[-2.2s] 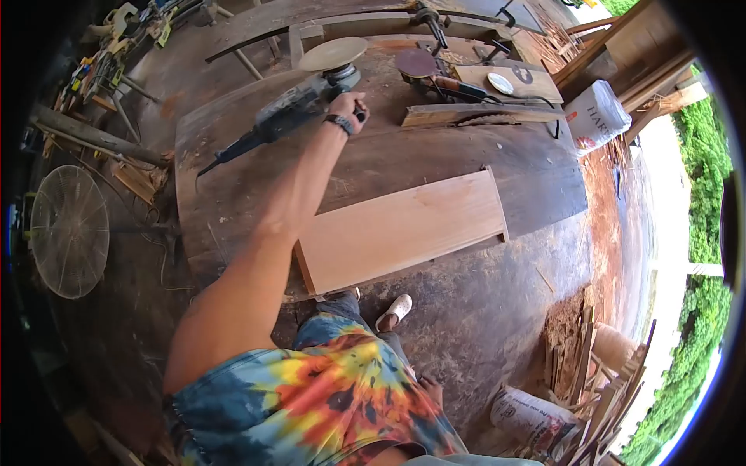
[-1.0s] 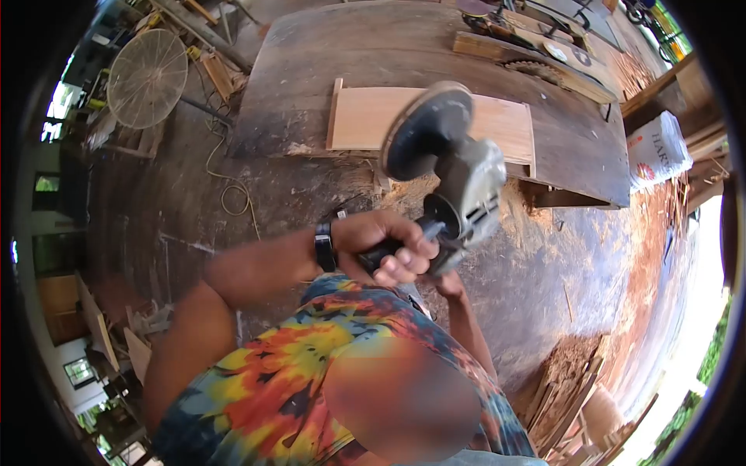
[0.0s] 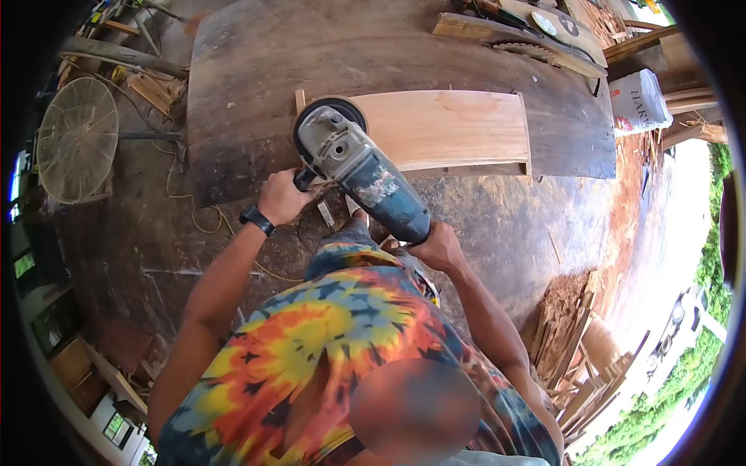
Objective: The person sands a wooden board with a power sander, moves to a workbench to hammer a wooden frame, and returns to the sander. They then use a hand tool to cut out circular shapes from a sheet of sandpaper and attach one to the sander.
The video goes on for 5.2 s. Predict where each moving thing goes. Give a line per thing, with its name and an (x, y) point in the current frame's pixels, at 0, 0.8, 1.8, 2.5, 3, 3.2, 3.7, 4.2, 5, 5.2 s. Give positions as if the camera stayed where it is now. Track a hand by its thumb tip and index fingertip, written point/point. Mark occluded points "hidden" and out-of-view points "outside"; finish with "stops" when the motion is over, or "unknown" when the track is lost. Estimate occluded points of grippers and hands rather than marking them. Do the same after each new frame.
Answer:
grey and blue power disc sander: (364, 175) (512, 153) (380, 133) (446, 154) (524, 155) (521, 149) (423, 128) (370, 152) (521, 165) (546, 162)
left hand: (316, 192)/(309, 181) (467, 149)/(460, 140) (325, 157)/(314, 157) (380, 152)/(375, 153) (475, 130)/(471, 133) (468, 129)/(466, 133) (365, 151)/(359, 151) (328, 193)/(317, 192) (469, 153)/(464, 153) (499, 143)/(494, 143)
right hand: (406, 248)/(417, 232) (519, 237)/(523, 235) (434, 204)/(443, 190) (467, 239)/(478, 235) (520, 237)/(525, 236) (524, 231)/(529, 230) (472, 206)/(483, 202) (442, 215)/(446, 197) (524, 244)/(528, 242) (542, 236)/(546, 236)

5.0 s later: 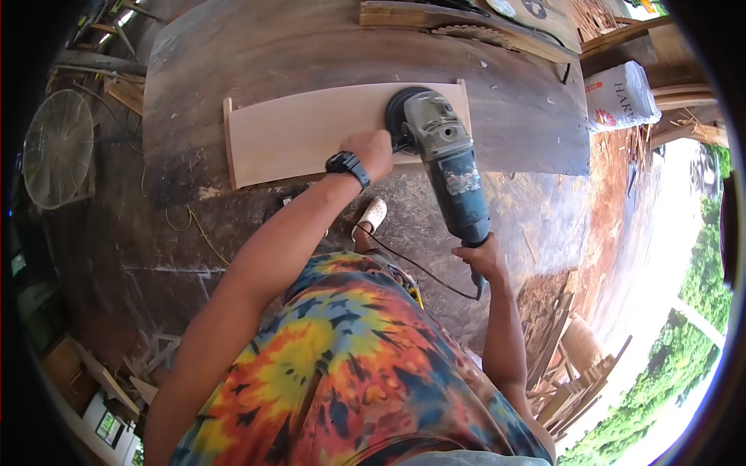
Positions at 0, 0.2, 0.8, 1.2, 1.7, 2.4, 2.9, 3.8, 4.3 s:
grey and blue power disc sander: (449, 161) (485, 156) (479, 158) (478, 161) (412, 139) (472, 163) (396, 146) (319, 149) (332, 140)
left hand: (380, 151)/(377, 151) (418, 137)/(416, 138) (413, 147)/(410, 148) (411, 151)/(407, 149) (346, 140)/(336, 133) (403, 145)/(395, 140) (332, 151)/(323, 145) (275, 165)/(266, 156) (268, 160)/(269, 135)
right hand: (456, 251)/(464, 248) (479, 242)/(487, 242) (482, 244)/(489, 243) (478, 247)/(484, 246) (440, 226)/(451, 218) (472, 247)/(477, 242) (420, 241)/(433, 234) (361, 244)/(376, 231) (379, 244)/(385, 232)

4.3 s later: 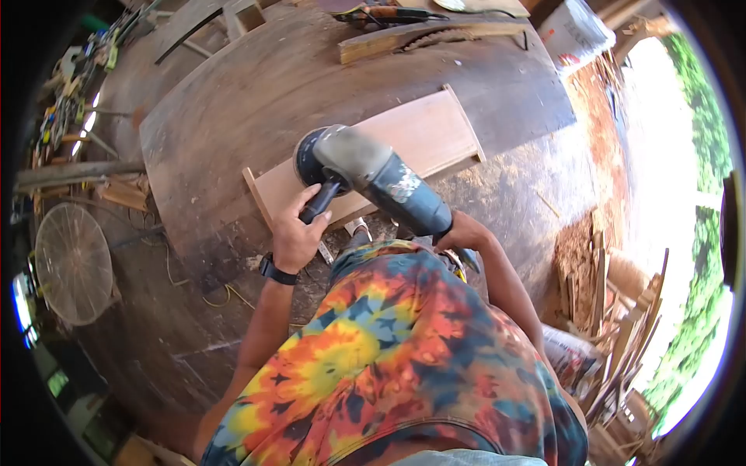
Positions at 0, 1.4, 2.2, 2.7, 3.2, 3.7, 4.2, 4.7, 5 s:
grey and blue power disc sander: (379, 177) (346, 134) (290, 111) stops
left hand: (328, 212)/(318, 190) (325, 61)/(314, 62) (382, 188)/(371, 179) (332, 306)/(320, 305) (376, 383)/(371, 388) (417, 397)/(416, 400) (435, 440)/(438, 436) (464, 465)/(469, 452) (465, 461)/(462, 456)
right hand: (439, 250)/(438, 239) (427, 171)/(425, 158) (371, 144)/(368, 138) (373, 193)/(353, 165) (386, 313)/(366, 313) (371, 357)/(358, 357) (385, 391)/(379, 392) (392, 462)/(386, 464) (387, 461)/(384, 463)

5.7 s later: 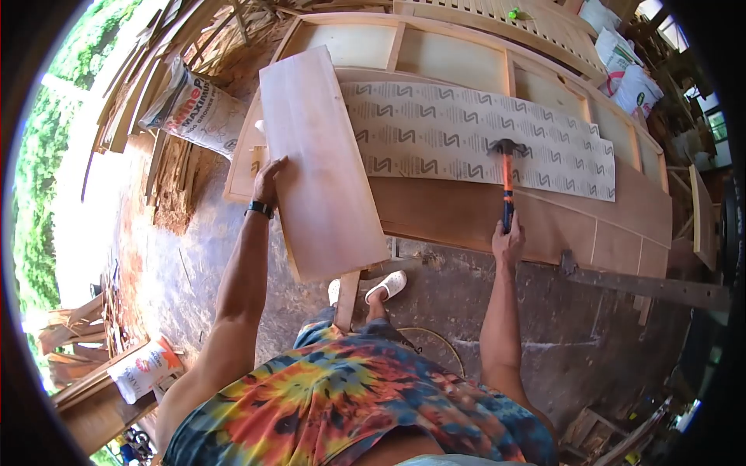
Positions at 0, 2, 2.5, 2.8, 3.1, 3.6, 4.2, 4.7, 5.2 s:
stack of pale wooden boards: (321, 163) (461, 163) stops
left hand: (280, 158)/(288, 159) (328, 344)/(341, 331) (329, 372)/(336, 370) outside outside outside outside outside outside
right hand: (500, 224)/(512, 209) (293, 390)/(297, 387) (272, 405)/(273, 402) (250, 402)/(255, 403) (243, 423)/(246, 423) (245, 449)/(249, 449) outside/(250, 465) outside outside

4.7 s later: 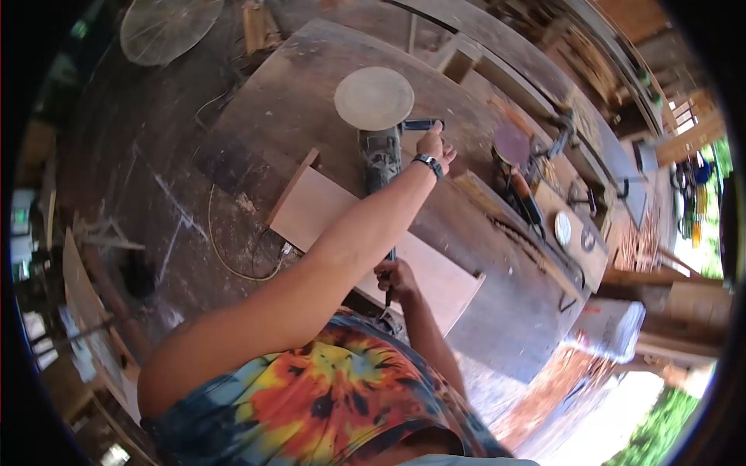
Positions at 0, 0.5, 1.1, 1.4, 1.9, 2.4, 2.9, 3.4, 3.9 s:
grey and blue power disc sander: (381, 151) (361, 148) (249, 310) (244, 401) (210, 445) (195, 439) (188, 435) (188, 435) (190, 418)
left hand: (437, 121)/(439, 133) (383, 94)/(387, 98) (228, 382)/(232, 387) (252, 454)/(259, 456) outside outside outside (204, 464)/(207, 463) (209, 462)/(216, 463)
right hand: (377, 266)/(380, 265) (373, 263)/(374, 266) (352, 321)/(349, 312) (300, 374)/(295, 369) (214, 418)/(206, 412) (193, 417)/(190, 414) (187, 419)/(181, 417) stops

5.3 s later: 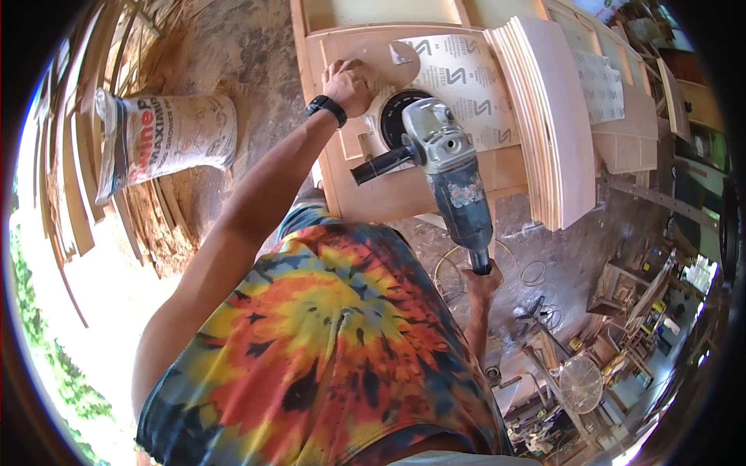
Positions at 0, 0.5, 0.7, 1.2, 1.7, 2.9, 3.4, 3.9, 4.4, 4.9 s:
grey and blue power disc sander: (450, 169) (454, 170) (454, 168) (453, 165) (453, 161) (469, 140) (461, 152) stops
left hand: (372, 90)/(373, 76) (367, 100)/(366, 90) (362, 98)/(365, 83) (375, 140)/(378, 111) (375, 167)/(374, 121) (434, 210)/(425, 202) (390, 224)/(387, 211) (276, 209)/(278, 208) (211, 195)/(214, 195) (195, 144)/(201, 152)
right hand: (464, 269)/(476, 265) (466, 272)/(475, 268) (463, 268)/(474, 264) (464, 270)/(472, 265) (463, 268)/(472, 259) (525, 191)/(532, 184) (488, 233)/(495, 227) (366, 253)/(368, 247) (297, 191)/(300, 187) (265, 125)/(271, 123)

